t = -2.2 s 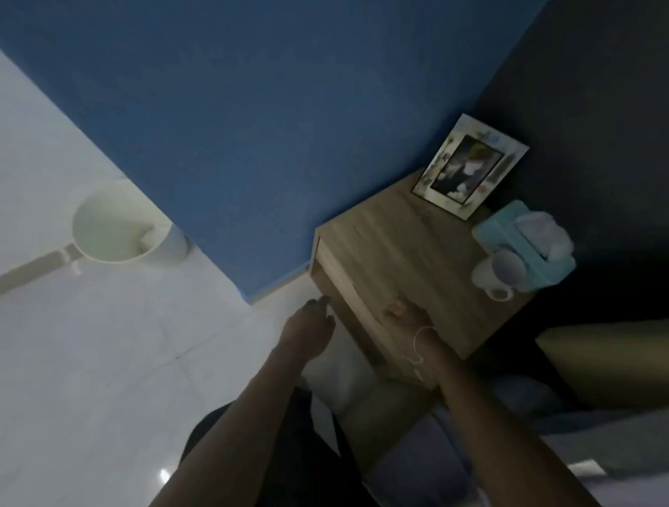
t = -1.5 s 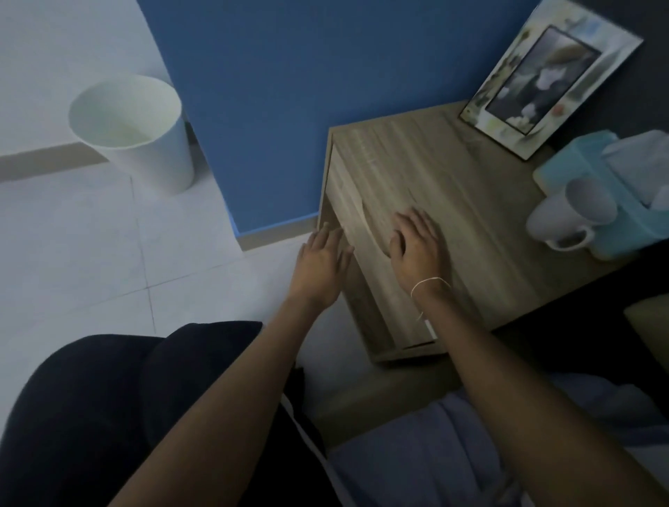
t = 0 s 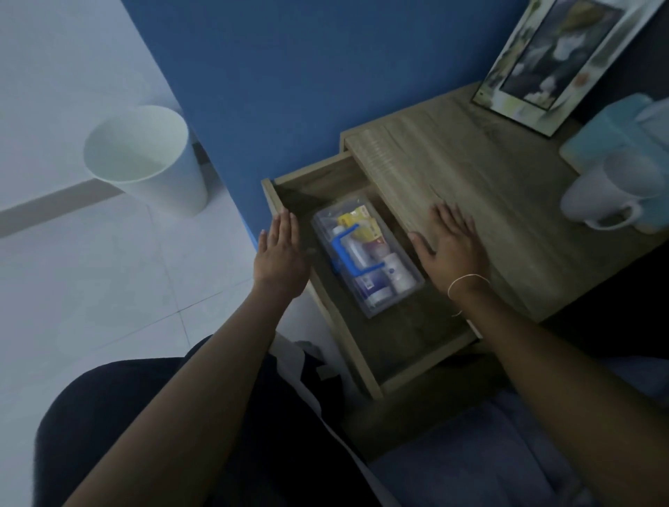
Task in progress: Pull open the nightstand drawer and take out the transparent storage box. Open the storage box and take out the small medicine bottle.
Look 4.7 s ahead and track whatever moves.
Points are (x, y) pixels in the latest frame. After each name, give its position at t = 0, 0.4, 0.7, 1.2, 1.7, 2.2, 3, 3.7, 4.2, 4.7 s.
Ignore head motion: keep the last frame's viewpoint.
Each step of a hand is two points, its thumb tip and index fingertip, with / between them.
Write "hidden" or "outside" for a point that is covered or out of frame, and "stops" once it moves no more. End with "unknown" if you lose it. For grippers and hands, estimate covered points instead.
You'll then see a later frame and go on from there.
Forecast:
wooden nightstand drawer: (361, 280) (350, 284) stops
transparent storage box with blue handle: (367, 256) (367, 256) (367, 256) (350, 244) (358, 216) (427, 172) (491, 163) (471, 112) (470, 111) (464, 120)
left hand: (313, 246)/(292, 212) (289, 256)/(272, 221) (321, 238)/(302, 204) (349, 217)/(324, 206) (330, 176)/(306, 167) (380, 118)/(358, 99) (435, 164)/(424, 131) (450, 127)/(440, 91) (423, 130)/(407, 123) (435, 135)/(431, 150)
right hand: (414, 233)/(435, 209) (415, 234)/(436, 209) (404, 255)/(411, 234) (339, 316)/(364, 254) (340, 300)/(375, 220) (395, 254)/(443, 172) (456, 221)/(513, 178) (471, 153)/(512, 123) (469, 183)/(524, 150) (477, 185)/(505, 164)

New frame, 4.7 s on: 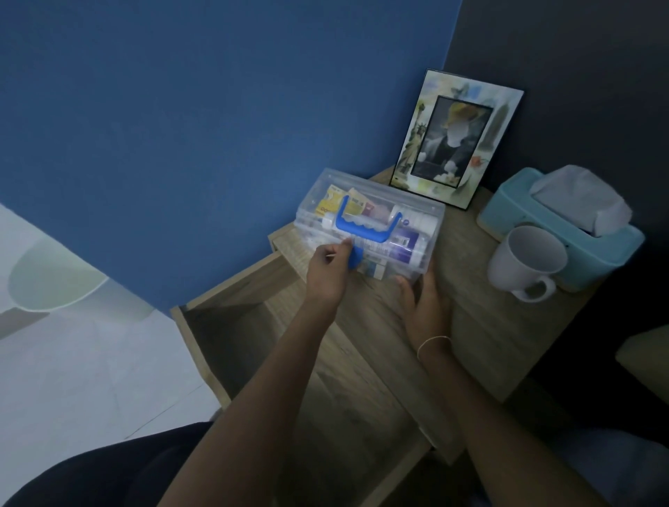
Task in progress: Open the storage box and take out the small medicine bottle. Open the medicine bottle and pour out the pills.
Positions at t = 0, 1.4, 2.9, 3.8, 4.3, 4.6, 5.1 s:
small clear medicine bottle: hidden (377, 213) hidden (377, 203) (357, 381) (360, 415) (395, 407)
round pink bottle cap: hidden (377, 208) hidden (380, 198) (362, 377) (367, 410) (401, 398)
left hand: (348, 239)/(349, 251) (328, 212)/(310, 186) (378, 207)/(379, 207) (383, 205)/(372, 190) (374, 388)/(377, 358) (369, 422)/(375, 376) (416, 430)/(399, 382)
right hand: (401, 276)/(423, 251) (403, 189)/(462, 166) (403, 318)/(420, 293) (404, 320)/(421, 295) (374, 355)/(354, 370) (373, 385)/(348, 394) (367, 401)/(376, 380)

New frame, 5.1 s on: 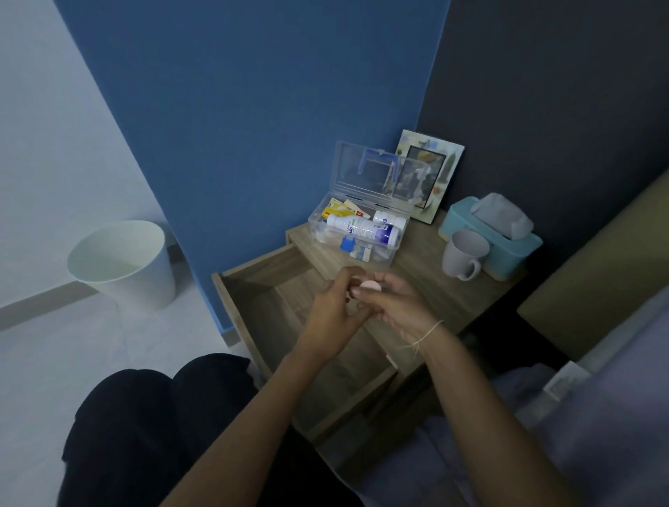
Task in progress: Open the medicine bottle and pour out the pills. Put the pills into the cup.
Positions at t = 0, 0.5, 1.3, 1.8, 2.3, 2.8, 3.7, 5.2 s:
small clear medicine bottle: (367, 292) (372, 277) (388, 283) (390, 277) (392, 279) (393, 280) (409, 312) (401, 329)
round pink bottle cap: (370, 286) (374, 273) (390, 278) (391, 272) (393, 274) (393, 275) (378, 277) (383, 313)
left hand: (378, 306)/(370, 279) (377, 283)/(386, 257) (393, 286)/(391, 264) (389, 283)/(406, 255) (403, 282)/(403, 269) (407, 267)/(382, 272) (382, 287)/(383, 269) (372, 295)/(377, 275)
right hand: (352, 293)/(357, 283) (386, 271)/(372, 270) (400, 274)/(377, 281) (402, 265)/(378, 269) (403, 275)/(382, 278) (398, 287)/(384, 278) (398, 318)/(405, 302) (426, 281)/(455, 271)

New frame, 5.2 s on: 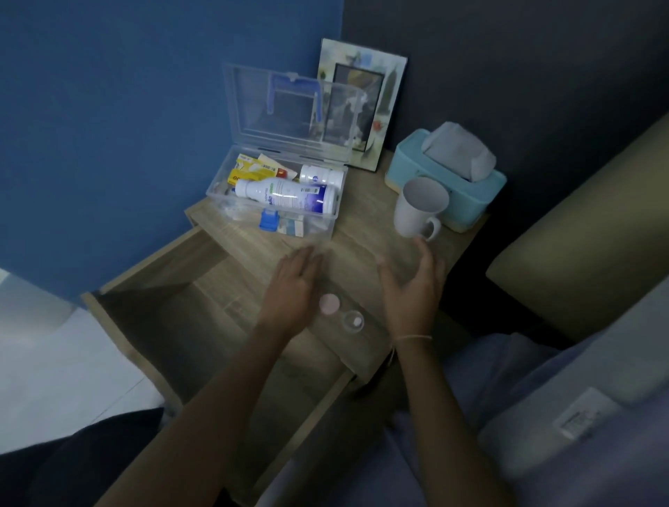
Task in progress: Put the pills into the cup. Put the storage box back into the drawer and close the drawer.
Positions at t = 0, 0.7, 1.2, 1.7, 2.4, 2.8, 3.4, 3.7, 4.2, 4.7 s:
white mug: (420, 207) (420, 209) (394, 252) (381, 266) (370, 269) stops
left hand: (313, 284)/(316, 255) (308, 267)/(307, 249) (308, 268)/(305, 249) (308, 269)/(307, 249) (259, 265)/(259, 243) (233, 176)/(228, 156) (230, 186)/(221, 183) (189, 163)/(190, 168) (236, 188)/(225, 160) (264, 234)/(254, 172)
right hand: (378, 259)/(413, 239) (405, 219)/(432, 215) (379, 272)/(407, 253) (367, 290)/(396, 268) (344, 280)/(347, 276) (321, 141)/(329, 115) (329, 123)/(332, 104) (335, 199)/(315, 162) (332, 213)/(308, 180) (310, 203)/(307, 167)

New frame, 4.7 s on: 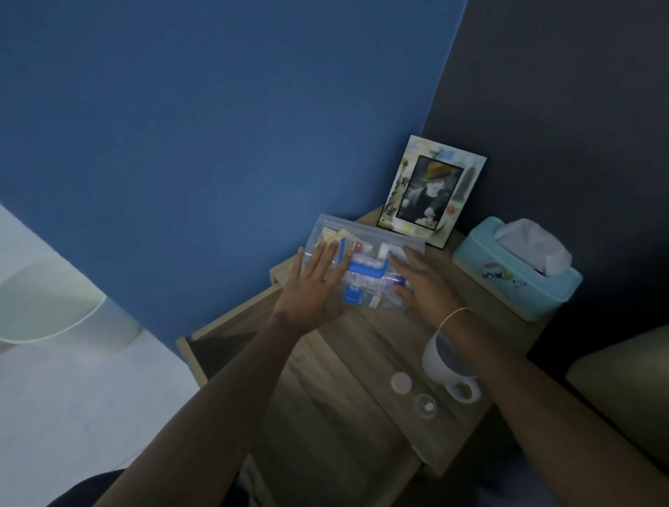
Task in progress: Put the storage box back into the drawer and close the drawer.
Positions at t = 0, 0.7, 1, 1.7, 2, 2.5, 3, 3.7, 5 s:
wooden nightstand drawer: (298, 408) (298, 408) (298, 408) (298, 408) (298, 408) (298, 408) (298, 408) (298, 408) (307, 421)
transparent storage box with blue handle: (363, 264) (363, 264) (363, 262) (362, 263) (362, 261) (339, 279) (276, 410) (284, 409) (272, 410)
left hand: (345, 307)/(346, 252) (352, 281)/(340, 250) (352, 290)/(337, 246) (349, 267)/(333, 239) (331, 243)/(321, 239) (310, 253)/(295, 239) (239, 330)/(226, 301) (283, 385)/(263, 343) (224, 358)/(197, 340)
right hand: (392, 284)/(392, 250) (392, 284)/(391, 250) (392, 286)/(398, 248) (385, 276)/(392, 252) (381, 244)/(426, 239) (374, 278)/(387, 266) (299, 426)/(353, 370) (297, 447)/(338, 400) (313, 324)/(315, 297)

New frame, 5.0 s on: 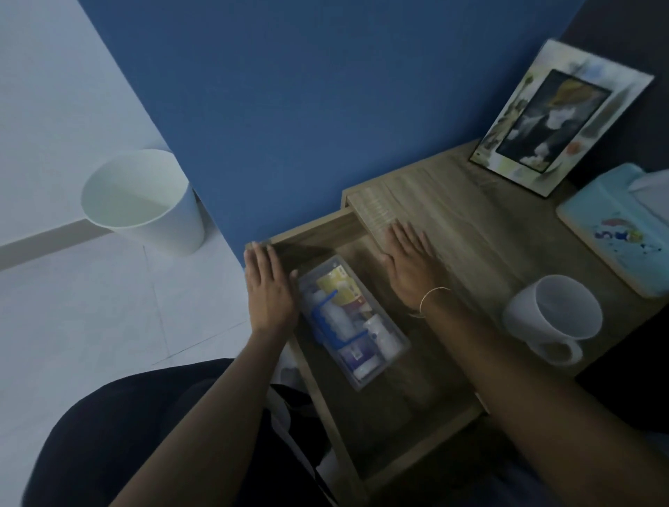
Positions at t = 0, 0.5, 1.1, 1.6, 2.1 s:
wooden nightstand drawer: (368, 345) (381, 338) (392, 321) (391, 309) (392, 308)
left hand: (291, 271)/(267, 248) (317, 256)/(283, 236) (337, 273)/(332, 253) (358, 270)/(365, 245) (365, 262)/(366, 233)

